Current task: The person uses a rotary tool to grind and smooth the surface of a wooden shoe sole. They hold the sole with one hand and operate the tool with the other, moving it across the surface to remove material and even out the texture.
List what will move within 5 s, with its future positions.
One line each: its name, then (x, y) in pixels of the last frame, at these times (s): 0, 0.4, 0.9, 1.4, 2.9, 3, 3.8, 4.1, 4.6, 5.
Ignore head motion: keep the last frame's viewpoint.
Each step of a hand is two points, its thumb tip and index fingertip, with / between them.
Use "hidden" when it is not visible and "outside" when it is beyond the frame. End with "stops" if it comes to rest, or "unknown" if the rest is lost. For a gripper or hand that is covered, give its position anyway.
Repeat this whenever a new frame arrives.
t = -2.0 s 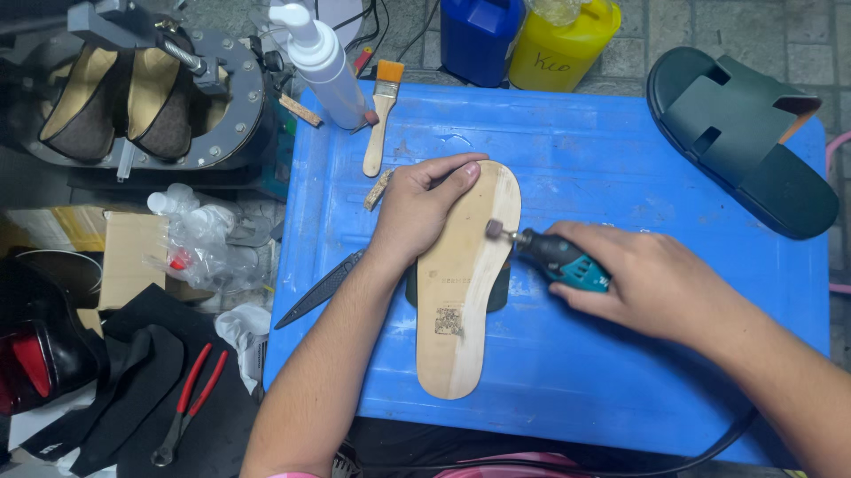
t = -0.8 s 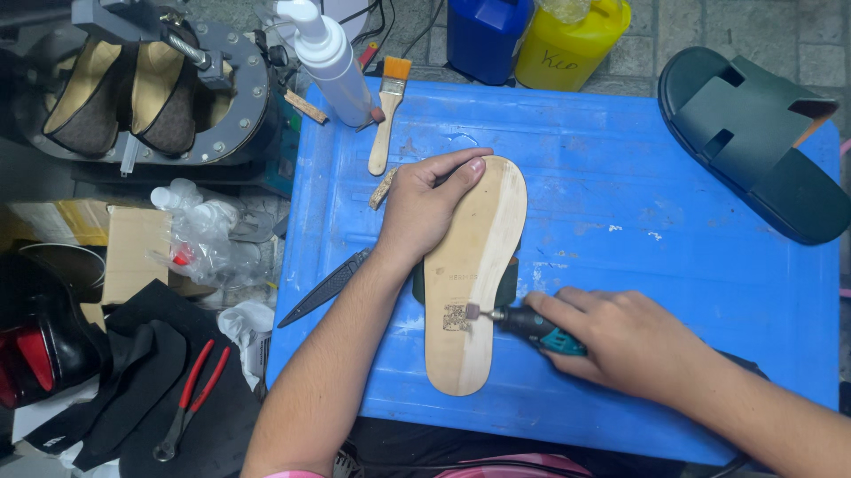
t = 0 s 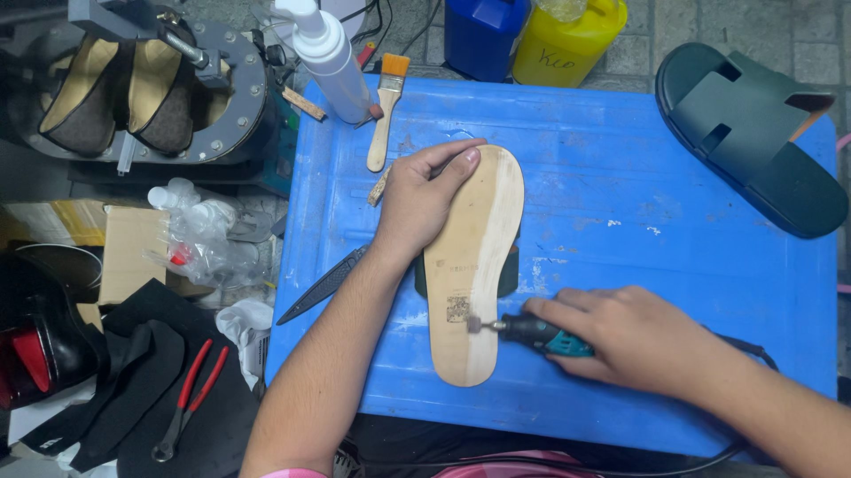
sandal with tan wooden sole: (471, 263) (468, 258) (484, 247) (531, 191) (521, 181) stops
teal and black rotary tool: (560, 339) (600, 279) (607, 286) (602, 266) (594, 270) (598, 258) (591, 282) (601, 262) (596, 248) (586, 295)
left hand: (476, 156)/(483, 143) (481, 195)/(431, 145) (491, 229)/(441, 212) (502, 177)/(493, 163) (491, 167)/(480, 164) stops
right hand: (558, 358)/(522, 307) (573, 308)/(561, 242) (581, 312)/(575, 251) (586, 286)/(575, 229) (585, 292)/(569, 235) (585, 280)/(577, 224) (570, 306)/(563, 246) (574, 293)/(580, 229) (567, 277)/(580, 216) (571, 322)/(562, 262)

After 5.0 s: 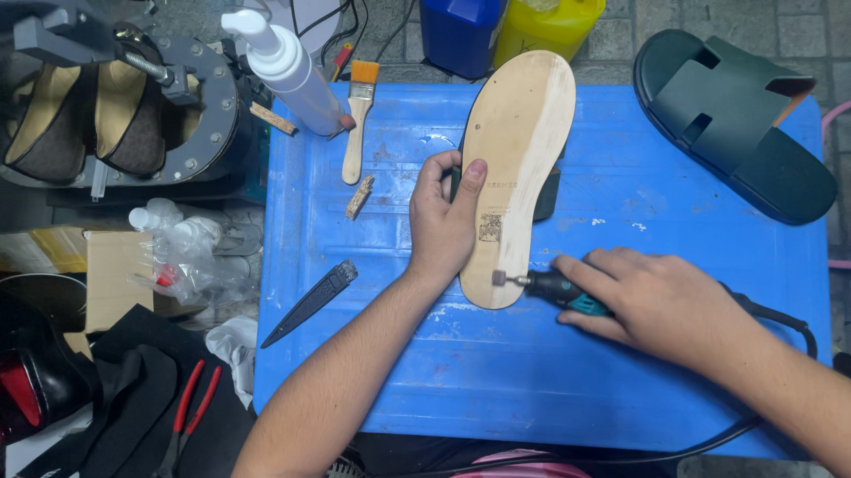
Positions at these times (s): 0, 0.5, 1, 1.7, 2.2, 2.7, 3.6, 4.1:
teal and black rotary tool: (581, 296) (579, 300) (593, 300) (590, 307) (581, 309) (597, 299) (601, 295) (712, 276)
left hand: (480, 167)/(469, 164) (476, 163)/(465, 161) (473, 161)/(464, 159) (470, 157)/(462, 156) (471, 157)/(464, 156) (476, 156)/(466, 154) (469, 156)/(463, 155) (495, 209)/(475, 144)
right hand: (567, 323)/(556, 263) (562, 327)/(554, 265) (569, 328)/(570, 263) (568, 334)/(569, 271) (564, 336)/(559, 274) (571, 324)/(574, 263) (575, 323)/(577, 260) (728, 274)/(658, 224)

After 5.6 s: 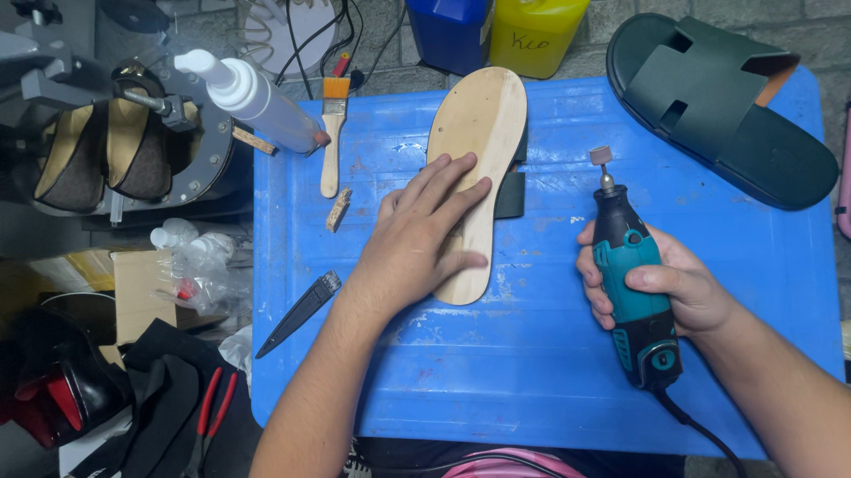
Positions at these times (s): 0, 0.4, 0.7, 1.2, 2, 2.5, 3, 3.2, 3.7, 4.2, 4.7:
sandal with tan wooden sole: (473, 183) (472, 181) (460, 174) (486, 225) (481, 256) (465, 274) (459, 280) (453, 284) (452, 290) stops
teal and black rotary tool: (633, 281) (645, 279) (683, 268) (727, 273) (674, 275) (649, 234) (621, 234) (610, 231) (607, 235) (602, 257) (583, 300)
left hand: (485, 272)/(486, 185) (474, 255)/(497, 230) (508, 249)/(506, 212) (530, 153)/(477, 180) (486, 182)/(470, 106) (500, 182)/(500, 154) (496, 193)/(498, 162) (493, 196)/(497, 166) stops
right hand: (632, 274)/(585, 240) (656, 275)/(596, 234) (710, 263)/(637, 211) (780, 273)/(693, 212) (695, 276)/(629, 219) (617, 272)/(623, 200) (592, 264)/(588, 194) (585, 260)/(586, 193) (582, 263)/(578, 195) (578, 287)/(572, 218) (566, 327)/(549, 263)

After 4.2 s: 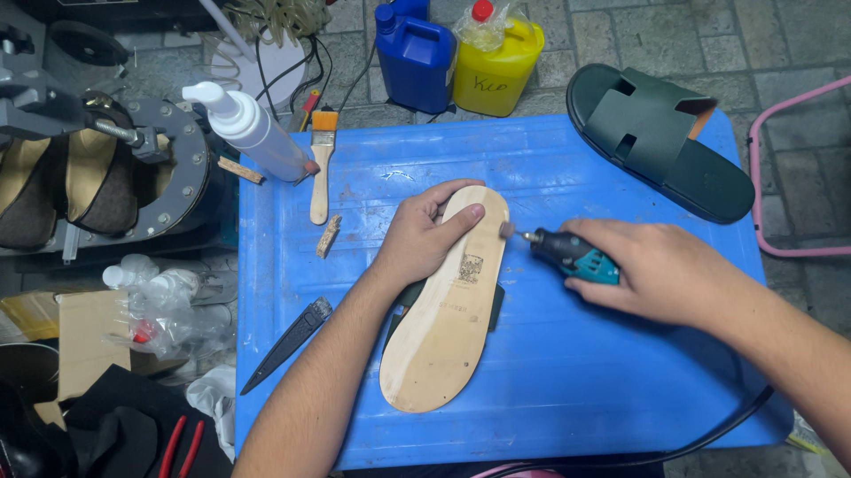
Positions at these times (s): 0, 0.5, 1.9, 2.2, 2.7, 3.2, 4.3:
teal and black rotary tool: (588, 262) (573, 302) (583, 247) (570, 328) (578, 272) (582, 297) (577, 300)
right hand: (568, 290)/(558, 227) (560, 328)/(539, 270) (565, 277)/(558, 213) (567, 356)/(534, 301) (561, 301)/(551, 237) (570, 329)/(554, 266) (561, 328)/(546, 264)

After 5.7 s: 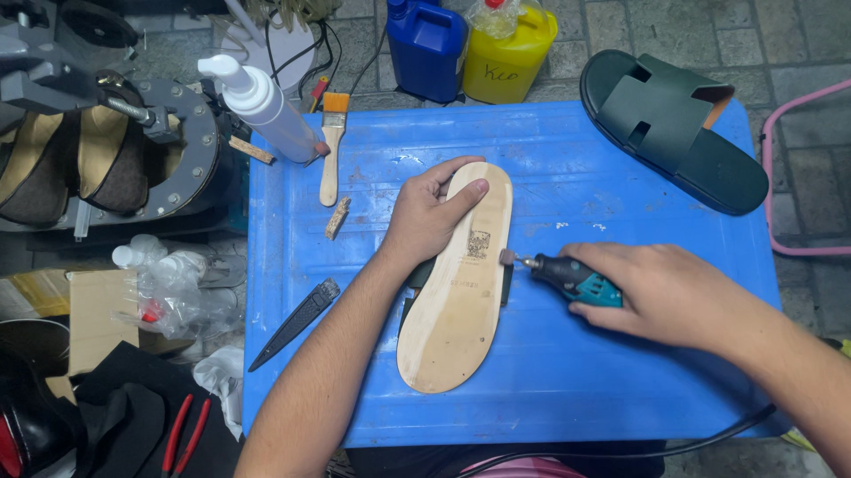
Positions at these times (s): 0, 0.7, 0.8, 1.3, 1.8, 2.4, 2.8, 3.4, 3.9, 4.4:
sandal with tan wooden sole: (460, 278) (465, 253) stops
teal and black rotary tool: (590, 285) (595, 317) (605, 291) (592, 281) (592, 304) (591, 325) (592, 321) (593, 311) (590, 295) (593, 300)
left hand: (484, 187)/(482, 163) (475, 160)/(466, 131) (481, 167)/(462, 126) (492, 180)/(460, 118) stops
right hand: (572, 317)/(557, 256) (576, 348)/(558, 285) (585, 320)/(572, 253) (579, 310)/(558, 249) (586, 330)/(560, 271) (594, 350)/(559, 294) (586, 348)/(556, 291) (586, 344)/(559, 283) (583, 324)/(560, 262) (589, 329)/(563, 268)

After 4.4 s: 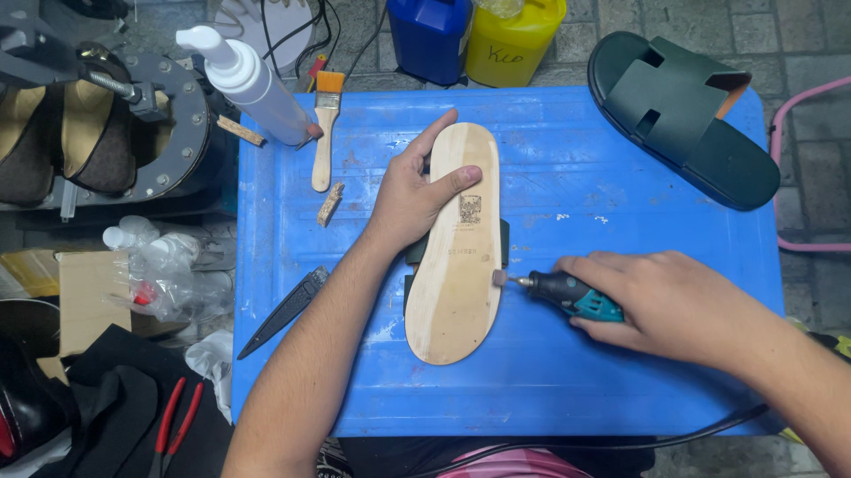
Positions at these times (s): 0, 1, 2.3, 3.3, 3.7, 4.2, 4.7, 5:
sandal with tan wooden sole: (457, 246) (462, 251) (476, 246) (461, 273) stops
teal and black rotary tool: (585, 300) (608, 332) (645, 289) (628, 217) (613, 218) (611, 216) (609, 243) (609, 215)
left hand: (481, 173)/(456, 113) (482, 178)/(457, 112) (517, 254)/(439, 143) (500, 189)/(503, 172) stops
right hand: (581, 329)/(556, 267) (597, 374)/(566, 313) (638, 269)/(588, 239) (597, 240)/(606, 177) (584, 245)/(588, 182) (579, 245)/(578, 178) (581, 274)/(570, 208) (580, 246)/(575, 183)

